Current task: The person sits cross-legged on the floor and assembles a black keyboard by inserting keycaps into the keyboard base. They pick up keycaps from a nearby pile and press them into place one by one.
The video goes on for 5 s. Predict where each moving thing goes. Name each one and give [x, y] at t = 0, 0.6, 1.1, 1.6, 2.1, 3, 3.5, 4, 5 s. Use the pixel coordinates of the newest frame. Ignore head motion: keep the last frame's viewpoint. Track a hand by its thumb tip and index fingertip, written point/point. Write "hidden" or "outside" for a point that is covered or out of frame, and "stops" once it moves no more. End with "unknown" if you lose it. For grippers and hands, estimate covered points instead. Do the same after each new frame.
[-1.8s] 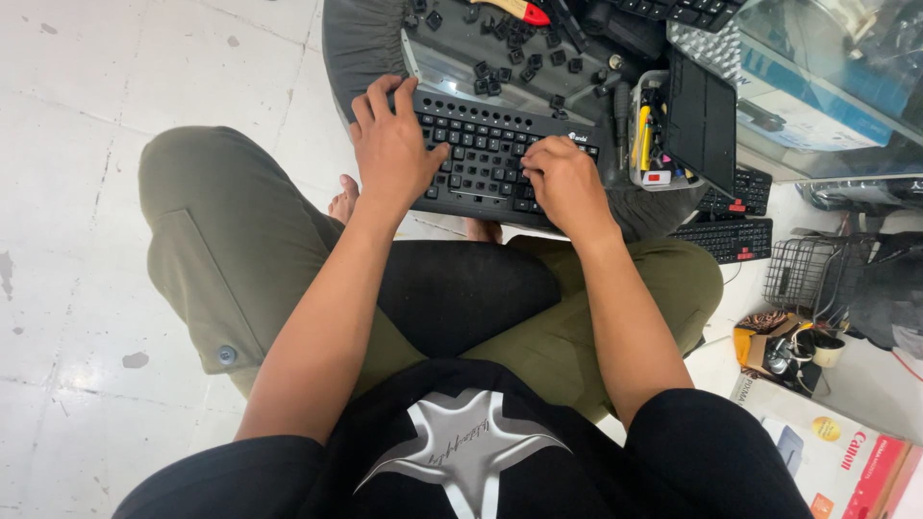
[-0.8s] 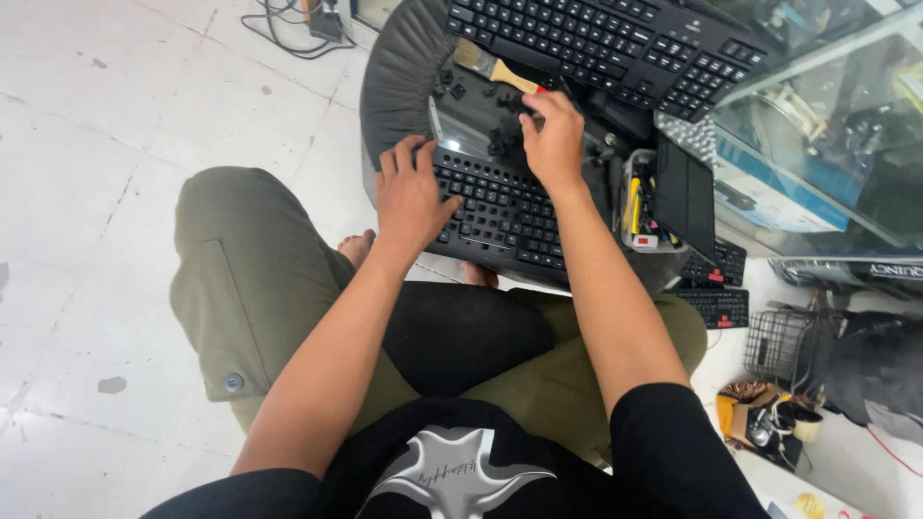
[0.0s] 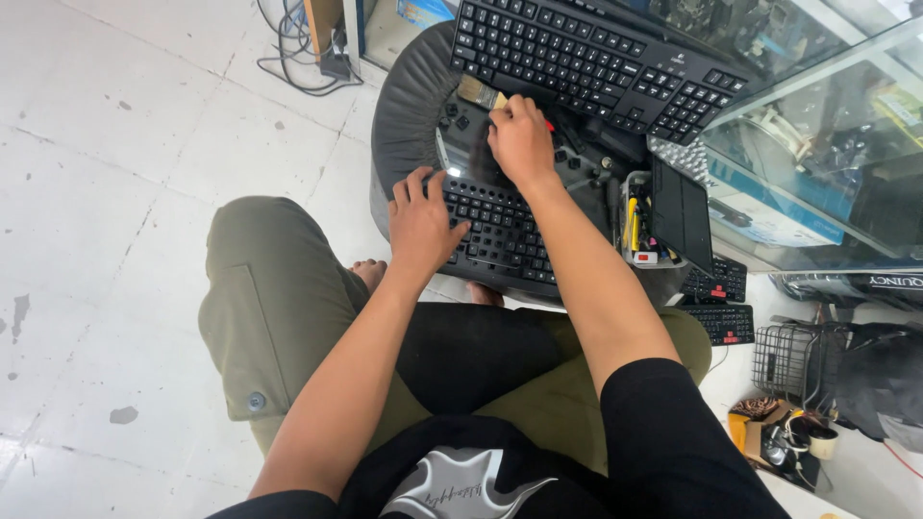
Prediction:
black keycap: hidden [519, 135] [500, 123] [503, 122] [515, 185] [545, 219] [534, 213] [523, 218] [512, 231]
left hand: [465, 224]/[441, 175] [467, 225]/[441, 177] [470, 223]/[443, 178] [474, 213]/[442, 174] [519, 203]/[507, 186] [517, 186]/[506, 176] [518, 191]/[512, 186] [479, 187]/[474, 182] [476, 178]/[474, 173]
right hand: [493, 129]/[495, 120] [517, 141]/[517, 132] [498, 128]/[499, 116] [504, 126]/[503, 119] [521, 190]/[520, 176] [546, 228]/[549, 204] [537, 220]/[536, 200] [520, 224]/[524, 210] [510, 235]/[511, 227]

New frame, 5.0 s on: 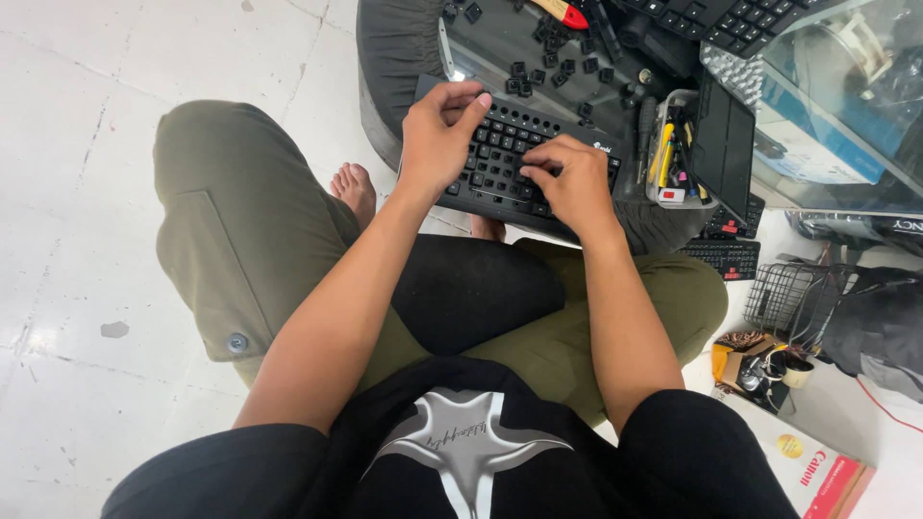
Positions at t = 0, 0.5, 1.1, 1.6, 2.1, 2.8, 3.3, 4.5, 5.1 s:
black keycap: hidden hidden hidden [544, 139] [540, 137] [532, 186] [517, 193] hidden hidden
left hand: [485, 98]/[483, 89] [483, 98]/[473, 89] [534, 120]/[524, 105] [535, 122]/[534, 137] [538, 137]/[535, 128] [484, 94]/[494, 91] [493, 89]/[503, 85] [418, 65]/[432, 63] [456, 72]/[457, 58]
right hand: [520, 169]/[523, 159] [514, 175]/[521, 165] [550, 148]/[562, 121] [553, 148]/[560, 131] [544, 148]/[548, 131] [530, 192]/[533, 180] [517, 197]/[517, 188] [479, 14]/outside [509, 36]/[507, 15]

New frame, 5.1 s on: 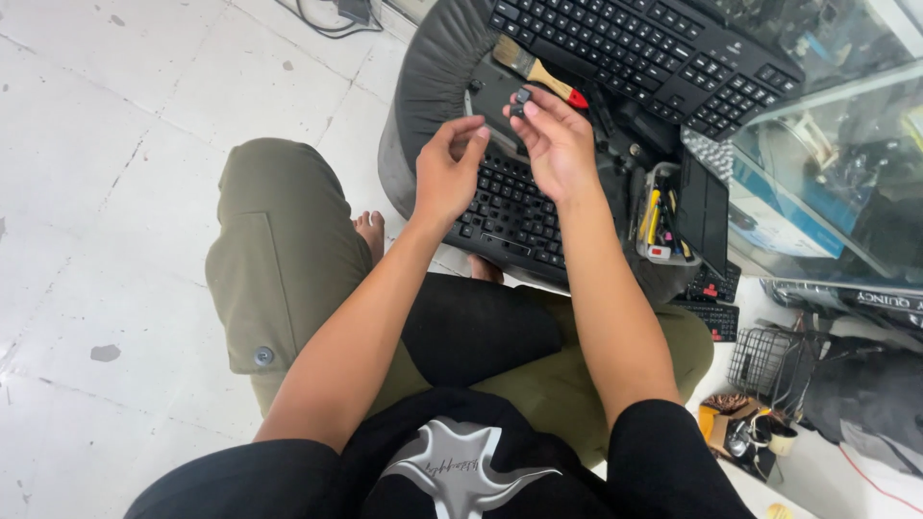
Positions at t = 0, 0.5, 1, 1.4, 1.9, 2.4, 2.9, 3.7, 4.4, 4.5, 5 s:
black keycap: [522, 97] [560, 175] [545, 176] [539, 183] [529, 193] [540, 194] [539, 195] [507, 206] [510, 206] [509, 205] hidden
black keycap: [516, 111] [552, 194] [550, 197] hidden hidden hidden hidden hidden hidden hidden hidden
left hand: [483, 132]/[483, 121] [561, 180]/[558, 164] [544, 174]/[540, 165] [543, 181]/[534, 173] [525, 186]/[524, 182] [491, 164]/[483, 145] [481, 198]/[452, 136] [495, 200]/[462, 139] [506, 207]/[462, 137] [501, 206]/[463, 136] [496, 184]/[459, 131]
right hand: [526, 107]/[524, 91] [562, 184]/[563, 167] [556, 188]/[555, 179] [535, 195]/[545, 174] [533, 199]/[536, 188] [538, 201]/[540, 184] [537, 204]/[541, 188] [506, 212]/[510, 202] stops

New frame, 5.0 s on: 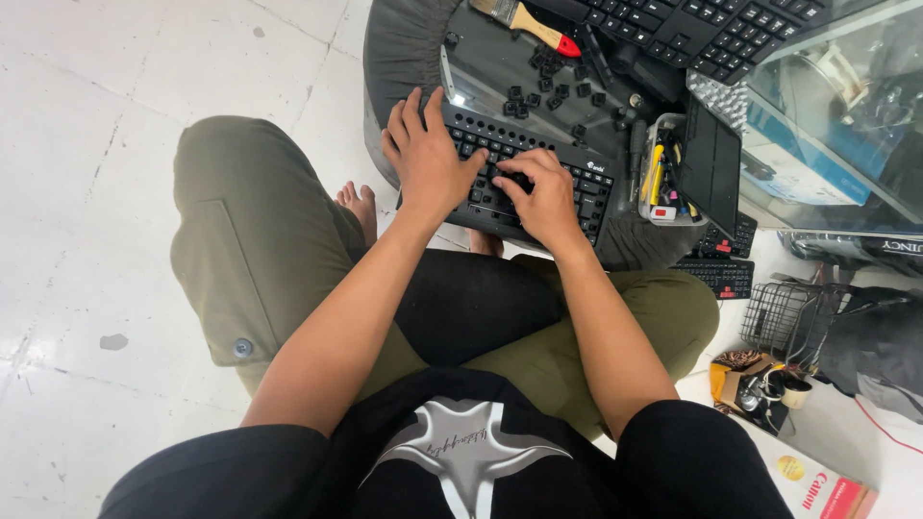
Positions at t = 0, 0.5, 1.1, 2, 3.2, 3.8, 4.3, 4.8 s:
black keycap: hidden hidden [530, 152] [528, 154] [510, 178] [508, 180] hidden hidden
left hand: [482, 151]/[437, 94] [487, 177]/[441, 100] [521, 158]/[521, 149] [527, 154]/[531, 148] [489, 122]/[488, 114] [480, 120]/[479, 114] [483, 119]/[487, 116] [495, 115]/[499, 106]
right hand: [496, 180]/[498, 166] [508, 177]/[506, 163] [527, 161]/[545, 140] [531, 160]/[534, 149] [513, 182]/[509, 172] [515, 178]/[508, 178] [537, 66]/[540, 48] [566, 66]/[564, 52]

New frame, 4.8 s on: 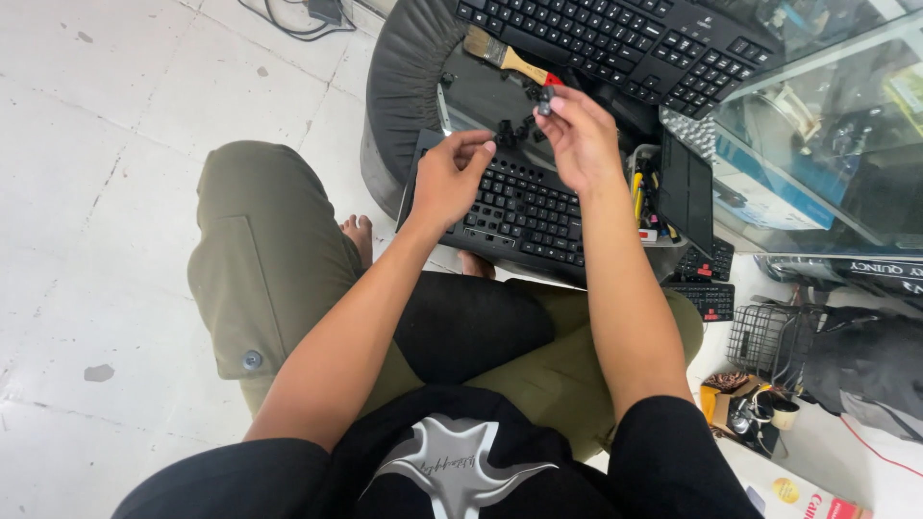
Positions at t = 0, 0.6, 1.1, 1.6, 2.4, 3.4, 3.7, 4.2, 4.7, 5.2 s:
black keycap: [545, 101] [532, 171] [520, 178] [520, 185] [507, 174] [543, 199] [525, 220] [495, 226] stops
left hand: [489, 145]/[492, 138] [532, 180]/[529, 160] [514, 188]/[518, 167] [509, 192]/[521, 173] [441, 161]/[444, 136] [448, 147]/[456, 147] [461, 149]/[465, 147] [467, 145]/[474, 146] [468, 146]/[473, 146] [471, 155]/[471, 151]
right hand: [551, 102]/[549, 91] [538, 178]/[538, 162] [514, 190]/[524, 170] [514, 196]/[523, 166] [506, 183]/[508, 163] [542, 207]/[545, 193] [525, 227]/[525, 216] [494, 232]/[495, 221] stops

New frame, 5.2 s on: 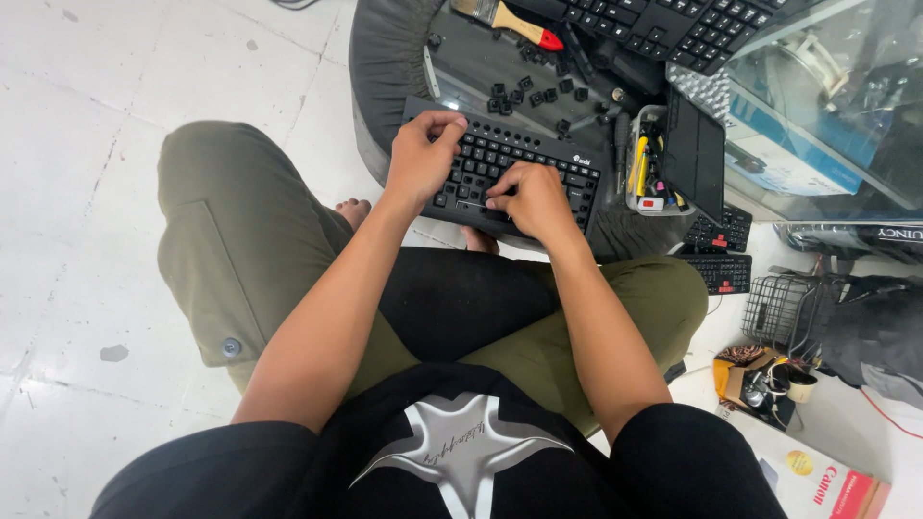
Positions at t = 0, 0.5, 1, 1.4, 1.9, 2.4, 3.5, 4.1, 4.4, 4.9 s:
black keycap: hidden hidden [431, 141] [443, 142] [461, 161] hidden hidden hidden hidden hidden
black keycap: hidden hidden hidden [561, 89] [529, 127] [458, 155] [440, 146] hidden hidden hidden
left hand: [458, 122]/[460, 119] [442, 117]/[451, 96] [390, 74]/[454, 95] [388, 63]/[482, 65] [482, 103]/[507, 116] [471, 99]/[495, 113] [374, 83]/[393, 90] stops
right hand: [492, 203]/[490, 192] [529, 132]/[524, 125] [535, 92]/[525, 87] [565, 94]/[566, 80] [516, 140]/[538, 112] [465, 159]/[463, 149] [442, 148]/[441, 138] [436, 147]/[435, 128] stops

